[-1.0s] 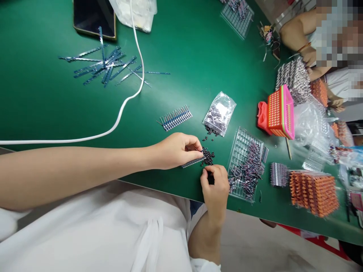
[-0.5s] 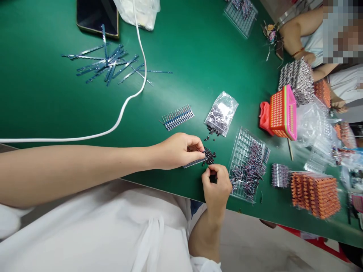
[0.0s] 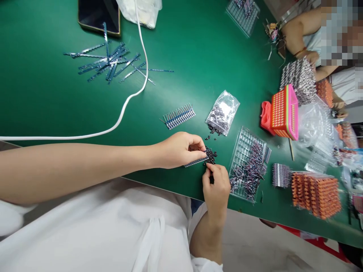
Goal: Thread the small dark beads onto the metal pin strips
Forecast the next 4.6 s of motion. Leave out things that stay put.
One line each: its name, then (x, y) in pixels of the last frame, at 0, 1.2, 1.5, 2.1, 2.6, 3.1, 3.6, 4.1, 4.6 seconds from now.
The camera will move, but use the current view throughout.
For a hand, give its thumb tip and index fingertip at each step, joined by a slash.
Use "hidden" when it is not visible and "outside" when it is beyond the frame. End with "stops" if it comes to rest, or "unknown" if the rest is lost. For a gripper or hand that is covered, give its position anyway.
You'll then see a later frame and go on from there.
right hand: (210, 171)/(205, 165) (208, 168)/(202, 166) (208, 168)/(203, 166) (210, 168)/(203, 166) (219, 172)/(218, 166) (218, 175)/(216, 168) (213, 176)/(211, 169) (210, 172)/(208, 168) (213, 170)/(210, 171)

